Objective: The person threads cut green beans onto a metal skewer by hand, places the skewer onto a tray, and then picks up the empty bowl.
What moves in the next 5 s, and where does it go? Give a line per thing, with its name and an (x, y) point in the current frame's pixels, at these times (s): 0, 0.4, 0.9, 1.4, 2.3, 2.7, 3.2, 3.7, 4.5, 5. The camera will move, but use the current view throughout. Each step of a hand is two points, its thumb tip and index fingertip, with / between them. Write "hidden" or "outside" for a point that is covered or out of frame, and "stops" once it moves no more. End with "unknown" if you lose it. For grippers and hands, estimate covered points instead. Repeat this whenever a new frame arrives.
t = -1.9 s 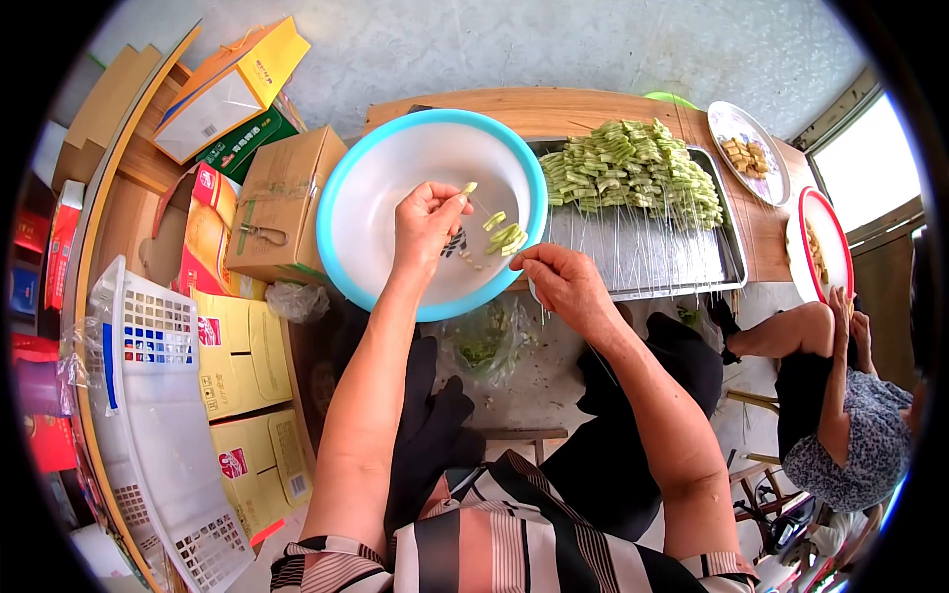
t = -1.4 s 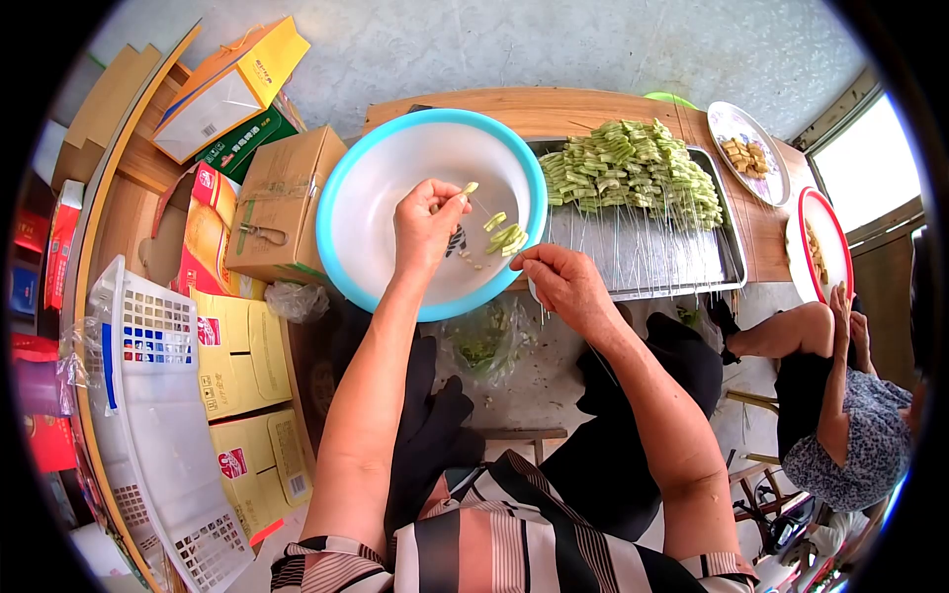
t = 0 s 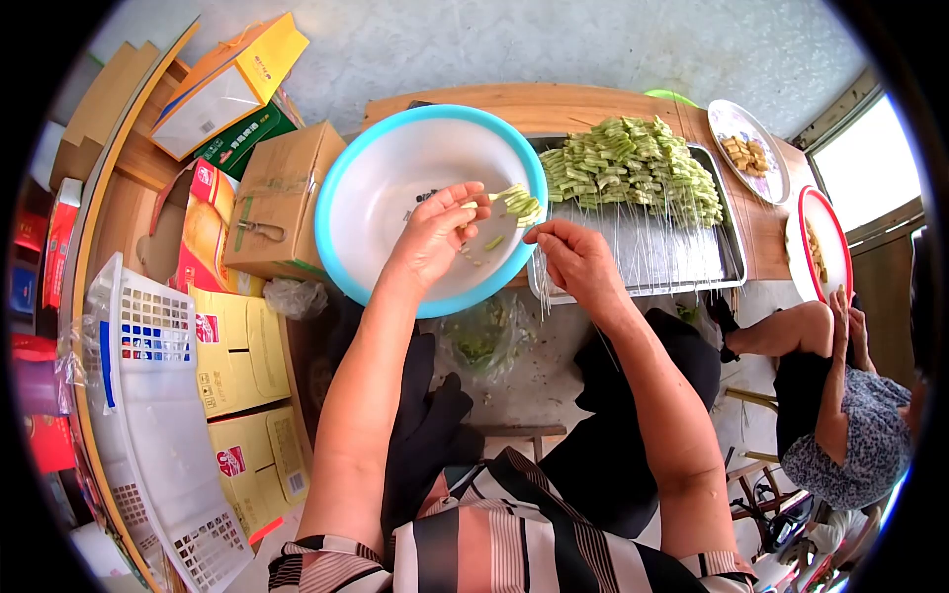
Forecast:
metal skewer with green beans: (523, 211) (515, 224) (507, 232) (507, 233) (509, 233) (509, 232) (518, 219) (507, 231) (506, 232) (513, 221)
cut green bean piece: (469, 205) (464, 189) (465, 182) (468, 182) (467, 190) (482, 204) hidden hidden hidden hidden
cut green bean piece: hidden hidden hidden hidden hidden hidden (451, 210) (459, 188) (470, 185) (471, 187)
left hand: (472, 204)/(478, 192) (457, 192)/(469, 185) (458, 187)/(461, 183) (460, 188)/(458, 186) (461, 197)/(458, 196) (473, 208)/(468, 206) (452, 210)/(460, 191) (460, 198)/(468, 187) (466, 197)/(471, 198) (462, 204)/(464, 198)
right hand: (540, 241)/(528, 247) (536, 250)/(523, 259) (528, 258)/(517, 267) unknown

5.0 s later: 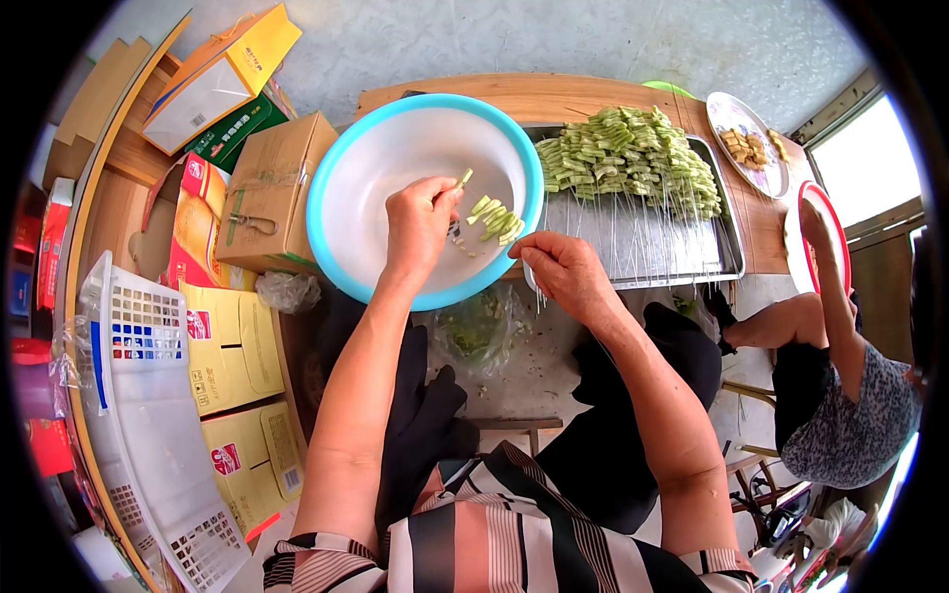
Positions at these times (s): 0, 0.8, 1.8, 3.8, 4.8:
metal skewer with green beans: (509, 211) (521, 193) (517, 201) hidden (489, 225)
left hand: (457, 193)/(458, 188) (465, 175)/(480, 179) (461, 182)/(465, 181) (438, 180)/(449, 183) (437, 181)/(447, 185)

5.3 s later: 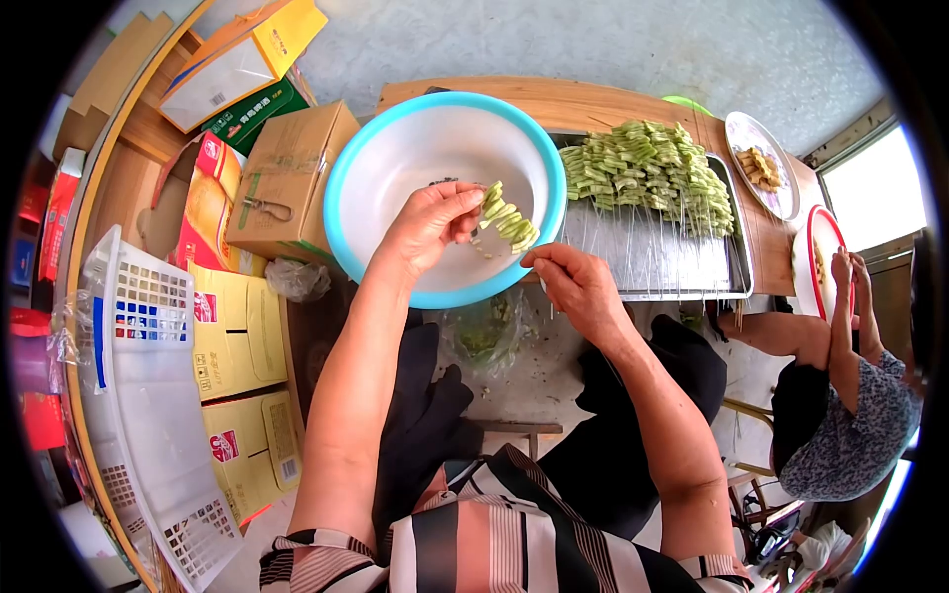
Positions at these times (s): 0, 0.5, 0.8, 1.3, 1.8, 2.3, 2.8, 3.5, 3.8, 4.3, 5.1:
metal skewer with green beans: (515, 227) (506, 199) (466, 189) (470, 197) (476, 173) (479, 177) (487, 179) (678, 143) (680, 154) hidden hidden
left hand: (476, 193)/(485, 198) (495, 165)/(501, 158) (434, 139)/(454, 152) (447, 144)/(455, 160) (471, 153)/(465, 148) (473, 159)/(476, 153) (468, 163)/(471, 152) (433, 172)/(444, 168) (410, 170)/(419, 165) (334, 216)/(305, 210) (374, 284)/(364, 260)
right hand: (540, 265)/(531, 265) (528, 247)/(520, 247) (502, 252)/(494, 252) (501, 253)/(493, 257) (501, 232)/(492, 235) (504, 227)/(493, 234) (510, 236)/(501, 235) (685, 166)/(683, 167) (687, 179)/(692, 177) (674, 279)/(671, 264) (609, 329)/(600, 315)

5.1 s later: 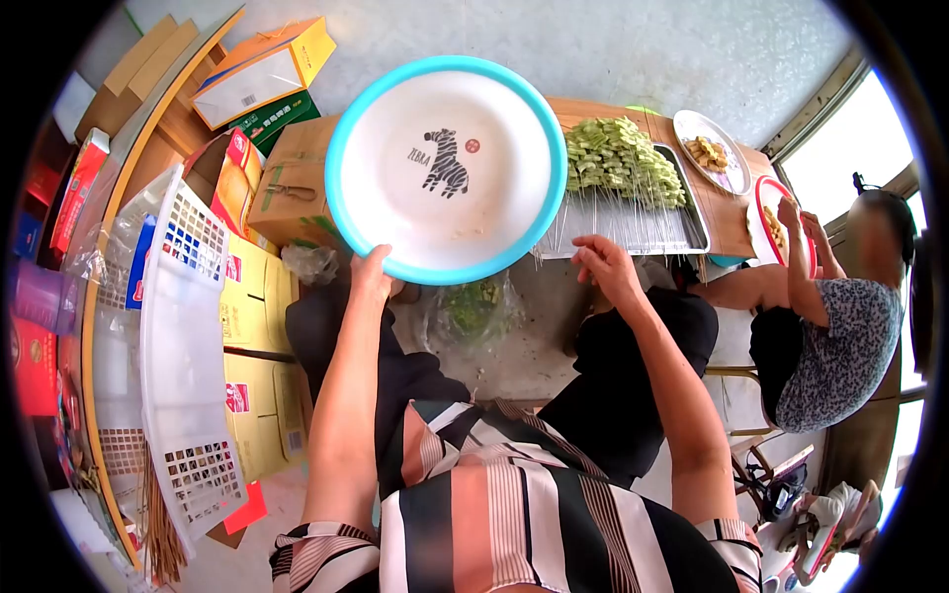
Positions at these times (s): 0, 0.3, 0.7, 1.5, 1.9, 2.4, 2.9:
white plastic bowl with blue rim: (446, 170) (448, 177) (472, 197) (500, 196) (499, 180) (485, 183) (418, 159)
left hand: (389, 245)/(378, 231) (377, 251)/(364, 234) (373, 264)/(361, 236) (376, 265)/(362, 237) (364, 264)/(356, 253) (352, 258)/(343, 243) (364, 228)/(365, 221)
right hand: (582, 253)/(574, 247) (584, 267)/(574, 262) (593, 273)/(581, 272) (665, 216)/(635, 196) (683, 196)/(654, 171) (673, 198)/(636, 173) (725, 328)/(705, 317)

